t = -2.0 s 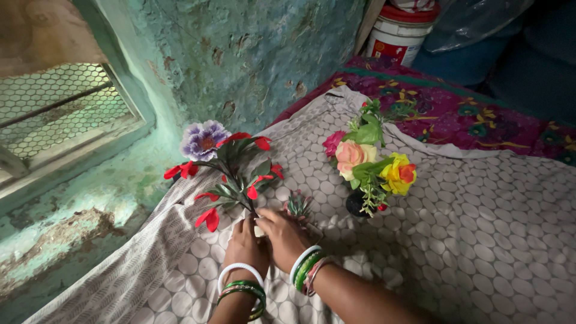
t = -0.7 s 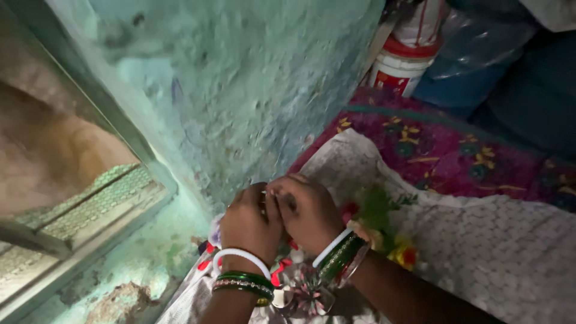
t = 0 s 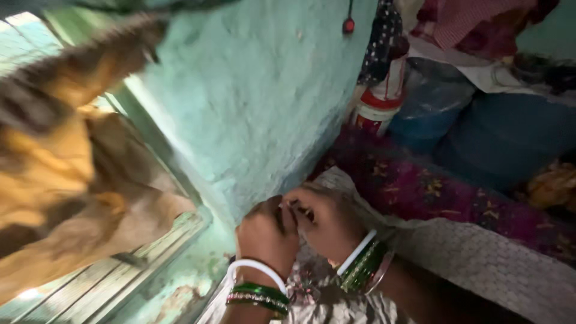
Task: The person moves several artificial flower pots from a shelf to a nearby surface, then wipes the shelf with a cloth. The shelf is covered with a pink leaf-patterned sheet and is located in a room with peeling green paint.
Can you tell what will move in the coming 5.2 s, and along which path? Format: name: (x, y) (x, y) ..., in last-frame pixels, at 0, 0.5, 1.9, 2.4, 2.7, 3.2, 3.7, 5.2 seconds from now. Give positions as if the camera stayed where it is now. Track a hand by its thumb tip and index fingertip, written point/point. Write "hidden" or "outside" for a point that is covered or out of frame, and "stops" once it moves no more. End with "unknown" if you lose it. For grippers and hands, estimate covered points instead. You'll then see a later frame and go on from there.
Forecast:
left hand: (286, 204)/(284, 200) (212, 219)/(213, 226) outside outside outside outside outside outside
right hand: (295, 210)/(290, 202) (229, 233)/(211, 217) outside outside outside outside outside outside

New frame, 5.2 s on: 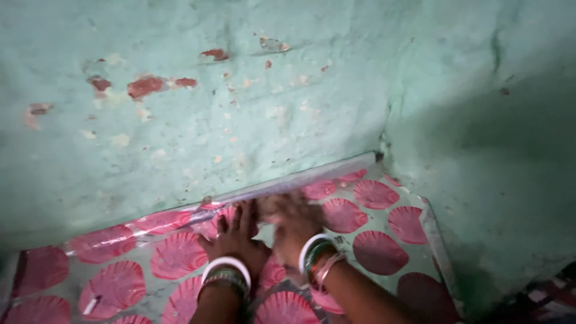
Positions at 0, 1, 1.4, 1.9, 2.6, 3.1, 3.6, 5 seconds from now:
brown wiping cloth: (281, 207) (360, 179) (380, 183) (349, 204) (439, 244) (472, 282) (497, 270) (341, 206)
left hand: (265, 236)/(245, 202) (303, 224)/(295, 196) (318, 224)/(303, 200) (320, 227)/(299, 202) (322, 221)/(298, 198) (322, 223)/(298, 200) (321, 224)/(298, 202) (306, 233)/(287, 208)
right hand: (280, 235)/(278, 199) (338, 197)/(347, 172) (358, 198)/(372, 179) (332, 227)/(339, 198) (397, 242)/(425, 217) (430, 281)/(460, 254) (447, 283)/(489, 245) (339, 239)/(341, 211)

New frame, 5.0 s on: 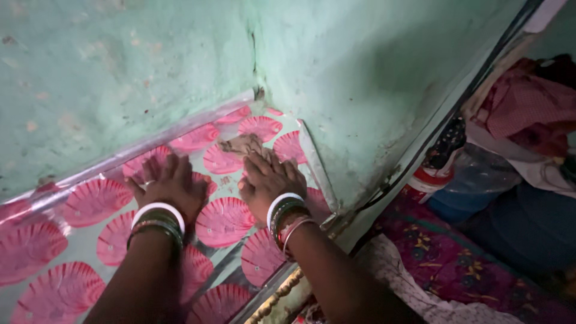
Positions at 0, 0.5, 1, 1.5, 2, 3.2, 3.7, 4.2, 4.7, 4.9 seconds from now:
brown wiping cloth: (247, 148) (196, 171) (184, 154) (129, 156) (75, 169) outside outside outside outside outside
left hand: (208, 181)/(185, 155) (190, 240)/(169, 199) (123, 259)/(82, 223) (3, 303)/outside outside outside outside outside outside outside
right hand: (245, 183)/(248, 155) (177, 205)/(176, 180) (164, 187)/(174, 158) (103, 200)/(113, 161) (84, 221)/(82, 186) outside outside outside outside outside

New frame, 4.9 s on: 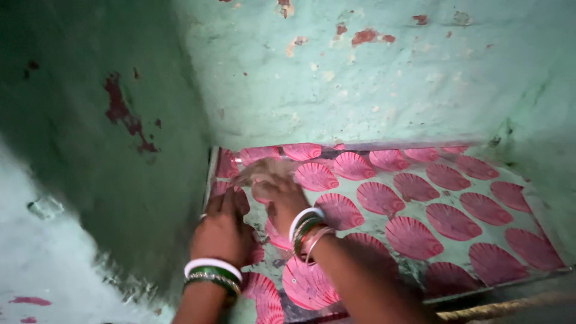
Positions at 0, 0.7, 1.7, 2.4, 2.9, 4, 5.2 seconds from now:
brown wiping cloth: (265, 175) (273, 187) (264, 205) (233, 242) (192, 315) outside (419, 212)
left hand: (248, 227)/(231, 192) (248, 182)/(228, 191) (238, 223)/(229, 199) (214, 215)/(211, 206) (204, 229)/(212, 229) (219, 257)/(206, 231) (267, 284)/(227, 215)
right hand: (273, 206)/(262, 183) (286, 223)/(265, 207) (295, 231)/(274, 210) (263, 272)/(232, 250) outside outside (433, 232)/(427, 226)

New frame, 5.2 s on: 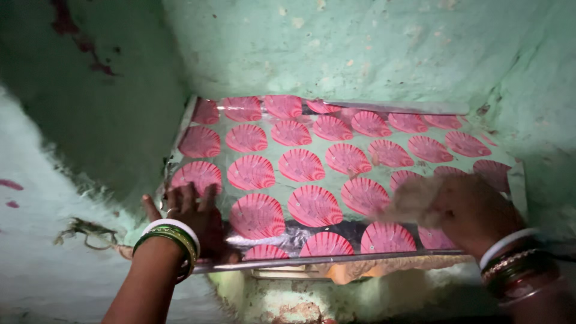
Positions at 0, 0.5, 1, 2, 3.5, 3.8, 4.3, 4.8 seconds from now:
brown wiping cloth: (416, 200) (356, 224) (432, 183) (374, 169) (402, 180) (407, 179) (394, 165) (366, 161)
left hand: (243, 256)/(210, 182) (296, 209)/(295, 178) (295, 208)/(292, 182) (298, 193)/(293, 175) (302, 183)/(292, 155) (300, 151)/(291, 122) (312, 135)/(314, 112) (322, 119)/(318, 100)
right hand: (427, 223)/(422, 216) (372, 249)/(352, 248) (463, 207)/(448, 192) (362, 182)/(364, 167) (388, 192)/(401, 174) (389, 193)/(402, 171) (379, 187)/(384, 165) (351, 183)/(356, 161)

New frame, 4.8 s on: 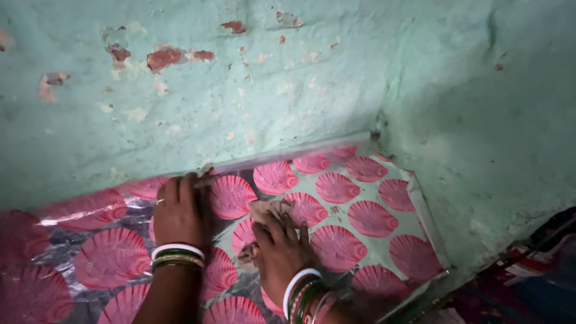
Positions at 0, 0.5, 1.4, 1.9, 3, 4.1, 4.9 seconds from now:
brown wiping cloth: (267, 223) (271, 219) (292, 200) (381, 178) (325, 190) (389, 174) (418, 205)
left hand: (204, 190)/(192, 171) (207, 237)/(184, 206) (200, 242)/(164, 214) (201, 233)/(154, 205) (304, 206)/(292, 187) (321, 198)/(302, 178) (316, 198)/(300, 177)
right hand: (256, 254)/(257, 226) (258, 252)/(263, 218) (291, 220)/(271, 212) (356, 202)/(357, 177) (325, 229)/(314, 205) (380, 191)/(386, 169) (400, 238)/(399, 209)

